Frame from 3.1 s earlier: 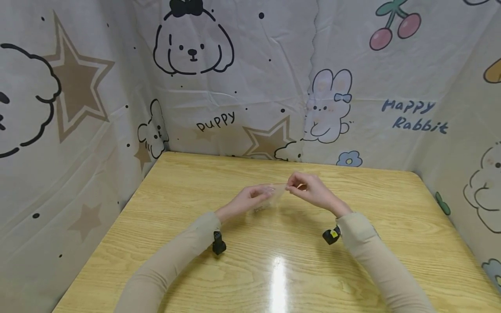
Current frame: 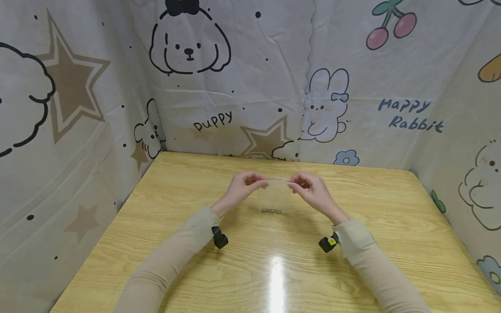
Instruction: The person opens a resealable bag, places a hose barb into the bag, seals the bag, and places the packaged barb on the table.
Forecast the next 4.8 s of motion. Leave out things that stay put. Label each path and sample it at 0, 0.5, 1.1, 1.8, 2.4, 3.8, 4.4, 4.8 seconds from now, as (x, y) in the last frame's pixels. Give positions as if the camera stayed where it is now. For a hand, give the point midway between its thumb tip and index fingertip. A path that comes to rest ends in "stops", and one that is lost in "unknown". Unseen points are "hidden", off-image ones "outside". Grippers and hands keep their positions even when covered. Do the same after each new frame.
right hand: (287, 183) (286, 183) (283, 183) (280, 183) (277, 182) (285, 183) (288, 184) (290, 183)

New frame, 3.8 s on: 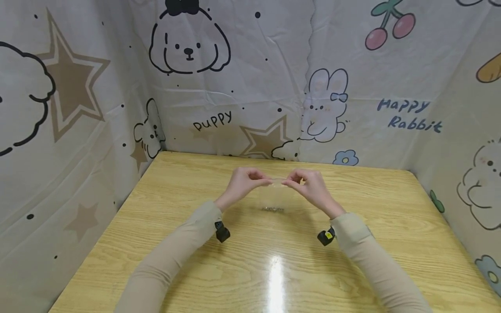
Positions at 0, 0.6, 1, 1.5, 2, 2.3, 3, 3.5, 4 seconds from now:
left hand: (269, 180) (264, 180) (262, 179) (261, 178) (262, 178) (259, 175) (255, 179) (260, 177) (264, 178)
right hand: (284, 183) (287, 184) (290, 183) (290, 182) (284, 203) (284, 204) (283, 215) (288, 217) (290, 216)

